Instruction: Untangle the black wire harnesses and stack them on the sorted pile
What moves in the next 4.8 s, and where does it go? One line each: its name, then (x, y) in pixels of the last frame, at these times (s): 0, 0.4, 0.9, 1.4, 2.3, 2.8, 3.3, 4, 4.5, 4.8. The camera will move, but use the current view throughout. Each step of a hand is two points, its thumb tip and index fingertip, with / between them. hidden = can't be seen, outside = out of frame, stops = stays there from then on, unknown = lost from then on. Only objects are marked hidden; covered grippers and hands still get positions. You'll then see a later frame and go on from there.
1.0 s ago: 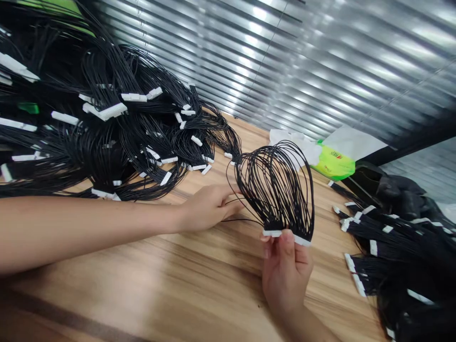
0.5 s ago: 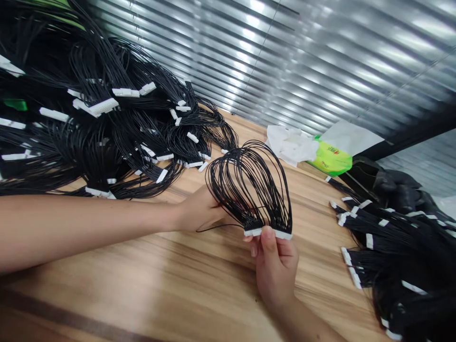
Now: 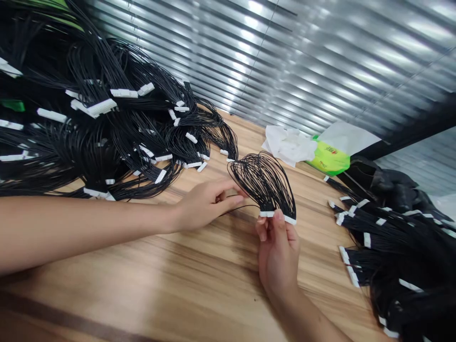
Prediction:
black wire harness with white connectors: (266, 186) (264, 186) (265, 187) (273, 186) (271, 188) (275, 187) (261, 195) (261, 195) (264, 190) (267, 187)
left hand: (244, 201)/(244, 201) (236, 196)/(250, 199) (237, 191)/(242, 205) (237, 193)/(242, 189) (242, 196)/(244, 195) (232, 192)/(235, 174) (244, 189)/(245, 192) (241, 186)/(243, 187) (239, 205)/(240, 206) (245, 204)/(241, 203)
right hand: (279, 211)/(265, 222) (277, 210)/(264, 221) (276, 211)/(264, 223) (284, 217)/(270, 230) (284, 215)/(274, 231) (287, 221)/(272, 235) (277, 235)/(262, 248) (274, 234)/(258, 244) (274, 227)/(259, 237) (279, 223)/(263, 232)

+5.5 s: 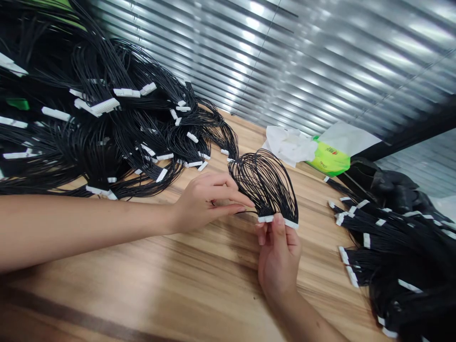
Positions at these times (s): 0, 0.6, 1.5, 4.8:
black wire harness with white connectors: (265, 186) (263, 188) (272, 179) (231, 196)
left hand: (244, 208)/(253, 205) (246, 206)/(242, 206) (242, 197)/(239, 199) unknown
right hand: (279, 215)/(263, 226) (273, 214)/(259, 224) (292, 207)/(281, 222) (257, 225)/(245, 242)

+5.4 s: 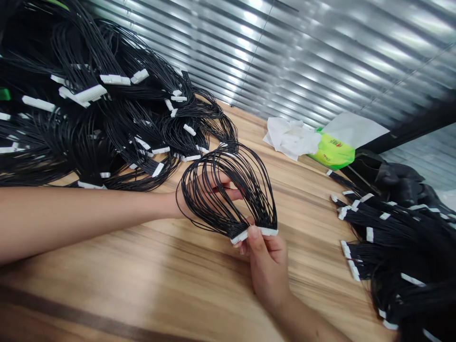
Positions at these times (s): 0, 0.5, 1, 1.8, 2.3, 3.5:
black wire harness with white connectors: (228, 192) (262, 179) (264, 181) (262, 182) (265, 181) (243, 182)
left hand: (245, 194)/(245, 198) (243, 195)/(253, 189) (241, 201)/(237, 204) (243, 201)/(246, 196) (245, 200)/(237, 197) (238, 173)/(242, 186)
right hand: (248, 225)/(237, 238) (277, 205)/(266, 217) (280, 204)/(268, 215) (277, 204)/(263, 217) (277, 203)/(266, 215) (276, 210)/(266, 232)

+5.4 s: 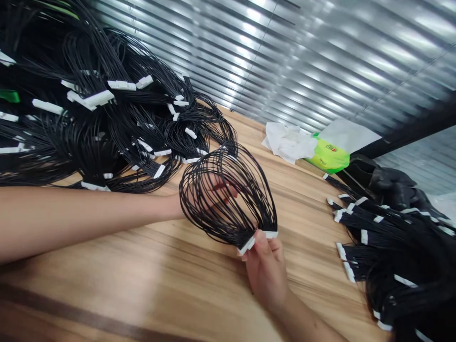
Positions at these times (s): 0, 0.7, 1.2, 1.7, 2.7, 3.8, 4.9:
black wire harness with white connectors: (229, 195) (227, 194) (224, 198) (247, 185) (258, 186) (257, 185) (255, 182)
right hand: (257, 230)/(246, 244) (250, 221)/(238, 238) (244, 225)/(232, 241) (265, 210)/(252, 222) (269, 206)/(259, 218) (268, 206)/(256, 216) (264, 202)/(253, 212)

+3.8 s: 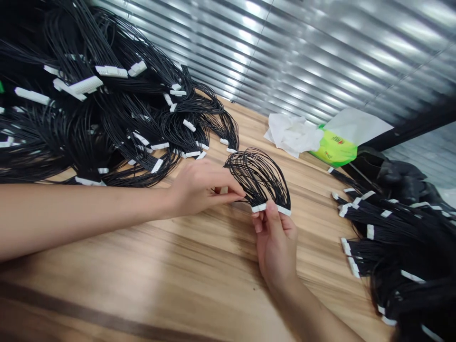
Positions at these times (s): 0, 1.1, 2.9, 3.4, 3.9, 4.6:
black wire harness with white connectors: (259, 180) (257, 176) (224, 189) (232, 186) (236, 185) (227, 188)
left hand: (243, 196)/(241, 195) (240, 194)/(241, 193) (237, 179)/(239, 178) (235, 180)/(237, 183) (232, 180)/(235, 179) unknown
right hand: (270, 201)/(258, 211) (267, 197)/(255, 208) (251, 216)/(242, 232) (256, 209)/(247, 224) (259, 210)/(250, 223) (249, 216)/(237, 233)

